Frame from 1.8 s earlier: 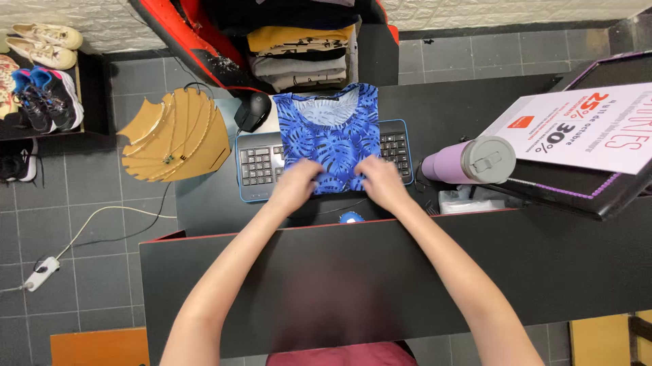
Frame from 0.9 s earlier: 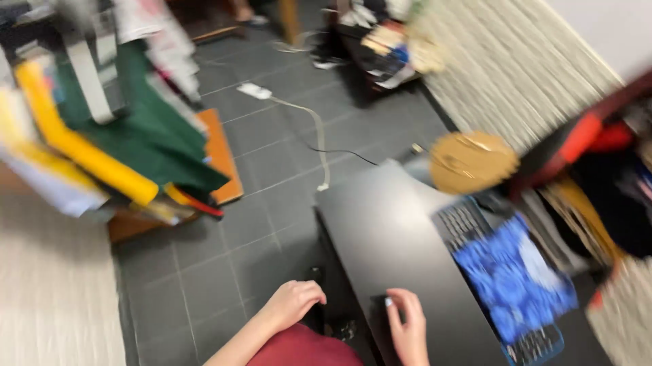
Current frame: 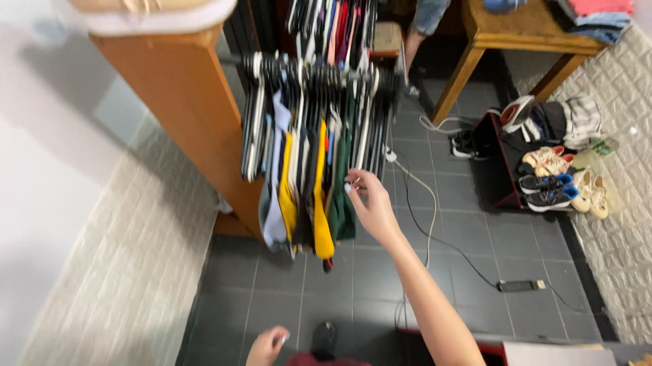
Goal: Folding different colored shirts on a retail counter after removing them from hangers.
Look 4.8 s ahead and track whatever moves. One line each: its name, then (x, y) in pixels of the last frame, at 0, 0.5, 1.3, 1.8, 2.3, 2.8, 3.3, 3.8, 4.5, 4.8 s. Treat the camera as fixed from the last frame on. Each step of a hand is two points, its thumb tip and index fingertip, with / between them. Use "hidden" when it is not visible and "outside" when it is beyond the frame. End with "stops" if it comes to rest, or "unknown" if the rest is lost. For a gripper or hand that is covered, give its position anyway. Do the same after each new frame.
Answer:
dark green t-shirt: (342, 198) (339, 184) (380, 255) (417, 331) (399, 313) (348, 273) (299, 289) (296, 287) (313, 260) (369, 270)
black plastic hanger: hidden (351, 107) (405, 250) (449, 336) (452, 356) (487, 287) (375, 190) (358, 137) hidden hidden
left hand: (286, 335)/(290, 334) (267, 339)/(277, 335) (340, 258)/(348, 250) (401, 294)/(406, 295) (363, 274)/(370, 270) (322, 285)/(326, 277) (308, 295)/(310, 290) (292, 293)/(293, 290) (318, 275)/(319, 273) (367, 281)/(369, 277)
right hand: (350, 187)/(347, 173) (345, 118)/(347, 122) (407, 273)/(417, 291) (452, 346)/(451, 348) outside (471, 319)/(470, 302) (382, 208)/(382, 218) (356, 127)/(362, 129) (367, 146)/(371, 144) (399, 312)/(404, 276)

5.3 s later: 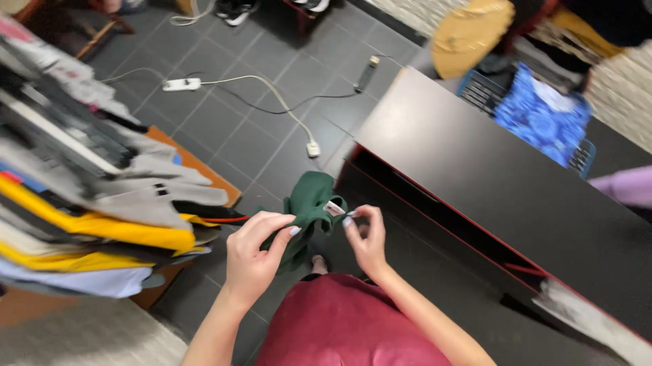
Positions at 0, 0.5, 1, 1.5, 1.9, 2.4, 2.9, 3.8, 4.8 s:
dark green t-shirt: (308, 208) (401, 261) (472, 296) outside outside (562, 194) (552, 191) (521, 189) (514, 184)
left hand: (295, 228)/(296, 223) (410, 263)/(407, 255) (386, 278)/(400, 272) outside outside (439, 176)/(430, 177) (437, 151)/(433, 124) (460, 134)/(457, 105) (453, 128)/(453, 100)
right hand: (346, 224)/(355, 211) (453, 247)/(447, 236) (572, 329)/(571, 308) outside unknown

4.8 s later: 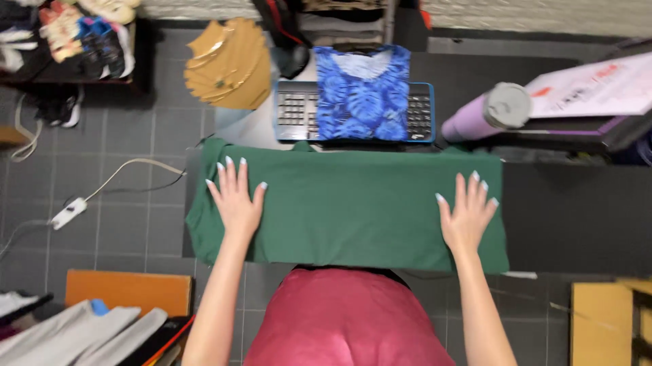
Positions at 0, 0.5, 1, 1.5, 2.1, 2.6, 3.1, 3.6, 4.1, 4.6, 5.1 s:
dark green t-shirt: (348, 208) (362, 209) (362, 206) (361, 208) (370, 208) (371, 209) (367, 210) (358, 216) (360, 234) (360, 237) (367, 205)
left hand: (265, 185)/(245, 162) (230, 174)/(217, 159) (200, 139)/(196, 141) (278, 186)/(257, 165) (289, 226)/(268, 201) (266, 220)/(251, 202) (246, 262)/(236, 253) (263, 294)/(261, 282) (258, 327)/(256, 312) (223, 275)/(229, 256) (242, 180)/(243, 174)
right hand: (443, 195)/(462, 175) (478, 209)/(497, 198) (505, 219)/(509, 224) (460, 200)/(478, 179) (471, 229)/(489, 206) (504, 224)/(511, 203) (516, 267)/(531, 274) (490, 276)/(495, 274) (515, 315)/(536, 300) (563, 272)/(562, 267) (540, 207)/(537, 203)

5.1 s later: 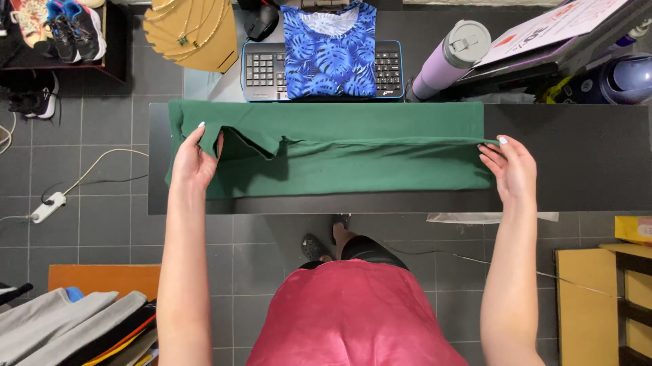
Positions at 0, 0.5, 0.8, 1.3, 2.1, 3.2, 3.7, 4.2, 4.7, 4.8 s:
dark green t-shirt: (331, 147) (328, 145) (334, 149) (336, 158) (334, 151) (308, 153) (320, 157) (325, 151) stops
left hand: (203, 125)/(204, 121) (213, 137)/(197, 119) (240, 172)/(214, 149) (266, 172)/(251, 174) (231, 186)/(218, 169) (180, 212)/(175, 219) (180, 213)/(175, 220) (249, 184)/(239, 157) (267, 177)/(257, 148) (250, 160)/(232, 134)
right hand: (501, 140)/(499, 138) (470, 152)/(494, 135) (433, 170)/(448, 144) (447, 177)/(452, 172) (352, 152)/(350, 151) (288, 171)/(281, 168) (304, 206)/(296, 204) (292, 153)/(296, 135) (399, 135)/(408, 124) (434, 138)/(457, 122)

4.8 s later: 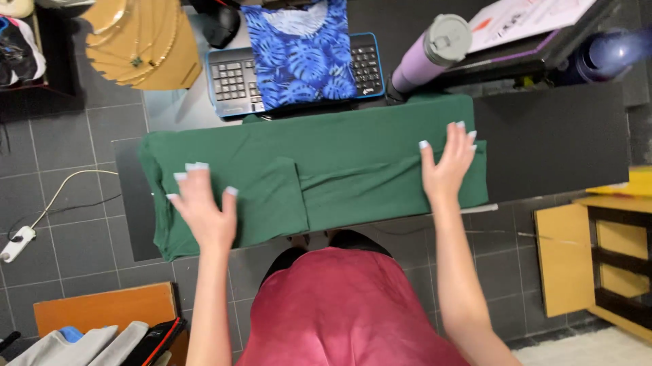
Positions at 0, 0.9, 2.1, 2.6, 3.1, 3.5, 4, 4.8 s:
dark green t-shirt: (316, 173) (323, 176) (317, 167) (309, 160) (310, 154) (317, 179) (328, 179) (323, 184)
left hand: (236, 192)/(212, 169) (243, 202)/(211, 181) (194, 98)/(196, 98) (183, 67)/(186, 84) (150, 80)/(152, 75) (175, 194)/(172, 186) (209, 194)/(198, 203) (197, 226)/(190, 208)
right hand: (423, 145)/(445, 127) (436, 167)/(454, 144) (377, 101)/(377, 93) (404, 101)/(407, 89) (464, 104)/(456, 84) (473, 150)/(463, 140) (465, 153)/(458, 144) (470, 173)/(466, 155)

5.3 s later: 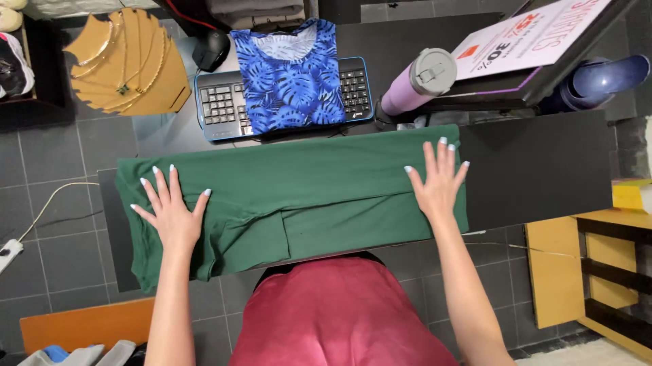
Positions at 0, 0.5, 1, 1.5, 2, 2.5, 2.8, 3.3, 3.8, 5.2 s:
dark green t-shirt: (297, 203) (310, 201) (312, 196) (308, 197) (297, 205) (315, 191) (321, 193) (304, 196) (303, 196) (254, 205)
left hand: (207, 194)/(174, 170) (191, 254)/(166, 259) (199, 274)/(201, 281) (204, 276)/(206, 275) (192, 264)/(187, 262) (188, 173)/(173, 170) (186, 163)/(173, 164) (269, 188)/(256, 154) (277, 188)/(262, 155) (267, 176)/(253, 154)
right hand: (412, 169)/(428, 144) (367, 196)/(359, 186) (238, 247)/(208, 234) (231, 279)/(204, 263) (207, 256)/(191, 248) (269, 158)/(269, 151) (270, 157)/(272, 151) (382, 157)/(394, 148) (433, 176)/(456, 177) (293, 249)/(289, 230)

